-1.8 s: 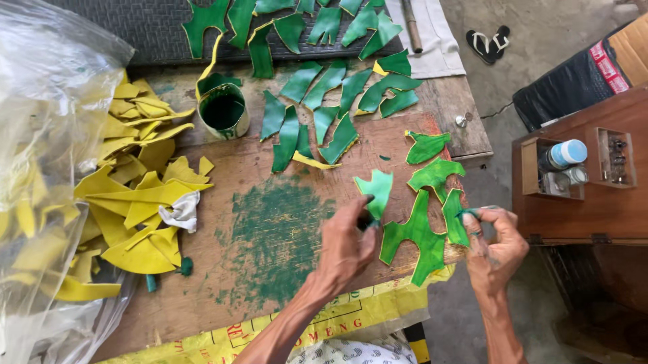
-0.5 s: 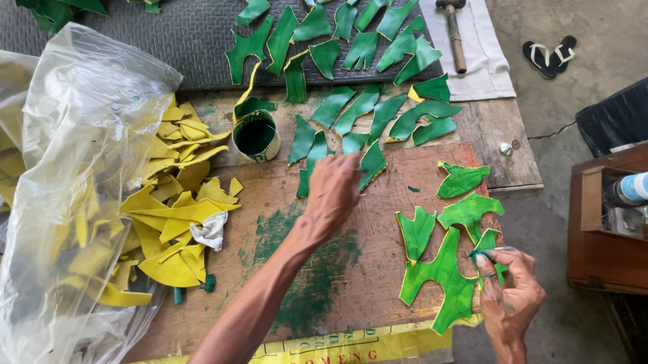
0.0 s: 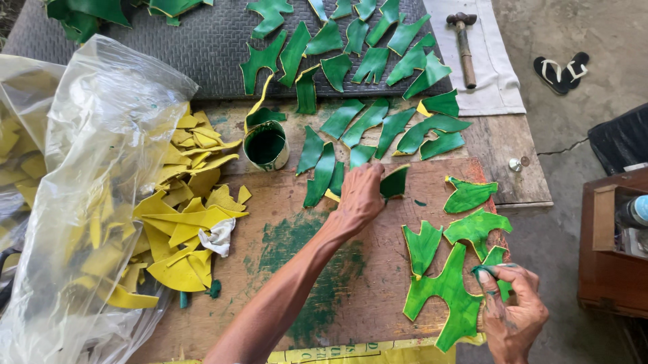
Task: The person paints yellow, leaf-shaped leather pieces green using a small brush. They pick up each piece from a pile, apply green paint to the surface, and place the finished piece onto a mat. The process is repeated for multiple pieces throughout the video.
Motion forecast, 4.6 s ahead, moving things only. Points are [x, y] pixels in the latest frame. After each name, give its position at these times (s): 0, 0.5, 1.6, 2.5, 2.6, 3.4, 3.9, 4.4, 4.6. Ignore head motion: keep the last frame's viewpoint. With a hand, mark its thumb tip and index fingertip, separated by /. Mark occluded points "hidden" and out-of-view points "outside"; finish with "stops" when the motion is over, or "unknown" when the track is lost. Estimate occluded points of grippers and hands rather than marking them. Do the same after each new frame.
bunch of dark green leather pieces: [393, 183] [375, 153] [361, 191] [333, 147] [336, 147] [445, 141] [411, 144] [397, 109] [401, 123]
small green paint dauber: [481, 271] [477, 300] [449, 314] hidden hidden hidden hidden hidden hidden
left hand: [372, 190]/[379, 171] [358, 167]/[352, 150] [342, 196]/[344, 168] [324, 161]/[308, 137] [327, 160]/[313, 137] [422, 149]/[422, 138] [407, 145]/[397, 140] [388, 111]/[380, 91] [394, 136]/[379, 123]
right hand: [482, 275]/[490, 270] [465, 314]/[459, 305] [457, 325]/[453, 304] [448, 302]/[441, 290] [446, 301]/[441, 289] [462, 289]/[461, 276] [462, 281]/[457, 272] [458, 282]/[452, 272] [453, 282]/[451, 273]

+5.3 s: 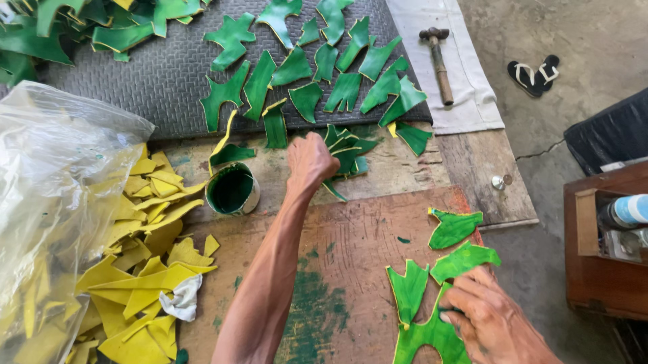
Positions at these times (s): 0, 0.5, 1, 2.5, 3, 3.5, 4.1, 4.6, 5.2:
bunch of dark green leather pieces: [346, 152] [398, 156] [415, 161] [315, 307] [320, 297] [321, 312] [271, 359] outside [380, 301]
small green paint dauber: hidden [485, 233] [472, 136] [347, 220] [356, 217] [363, 230] [373, 237] [330, 235] [442, 251]
left hand: [328, 160]/[309, 140] [385, 175]/[388, 154] [397, 170]/[399, 157] [281, 352]/[334, 301] [282, 341]/[329, 300] [283, 351]/[335, 311] outside/[297, 332] outside [356, 303]/[364, 284]
right hand: [451, 315]/[446, 307] [497, 244]/[498, 234] [474, 138]/[478, 134] [350, 222]/[351, 222] [356, 218]/[355, 213] [367, 232]/[368, 228] [372, 237]/[375, 236] [332, 233]/[334, 233] [442, 248]/[446, 246]

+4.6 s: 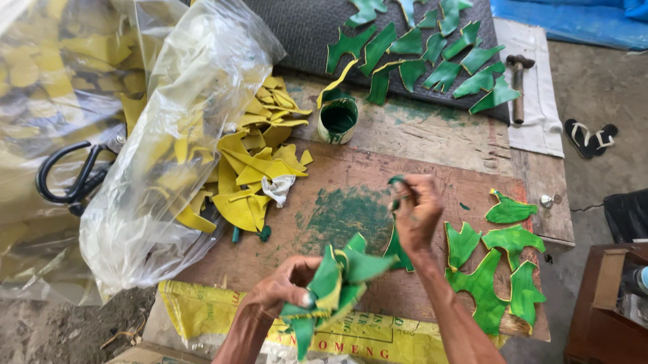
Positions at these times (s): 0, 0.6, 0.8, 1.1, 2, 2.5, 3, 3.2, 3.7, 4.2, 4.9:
bunch of dark green leather pieces: [336, 284] [411, 262] [412, 262] [413, 268] outside outside hidden hidden hidden hidden hidden
small green paint dauber: [396, 184] [487, 224] [483, 226] [478, 228] hidden hidden hidden hidden [339, 191] [332, 202] [313, 192]
yellow arch-shaped leather piece: [258, 168] [258, 168] [258, 168] [258, 168] [258, 168] [258, 168] [258, 168] [258, 168] [258, 168] [258, 168] [268, 177]
left hand: [309, 303]/[339, 276] [389, 258]/[399, 245] [384, 265]/[390, 253] [391, 268]/[400, 245] outside outside [340, 171]/[332, 153] [319, 226]/[313, 209] [294, 249]/[296, 240] [251, 187]/[257, 169] [261, 181]/[267, 171]
right hand: [398, 183]/[400, 183] [488, 221]/[492, 221] [483, 228]/[489, 225] [479, 232]/[482, 231] unknown

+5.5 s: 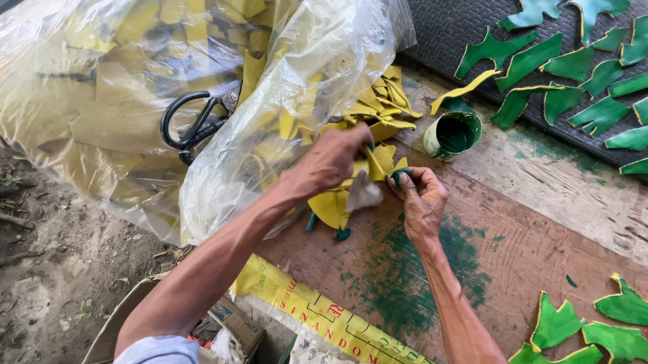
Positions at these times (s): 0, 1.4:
small green paint dauber: [401, 176] [468, 183]
yellow arch-shaped leather piece: [373, 162] [386, 239]
crumpled white rag: [362, 192] [374, 157]
left hand: [362, 143]/[364, 147] [369, 249]/[367, 222]
right hand: [402, 175]/[402, 173] [470, 181]/[475, 180]

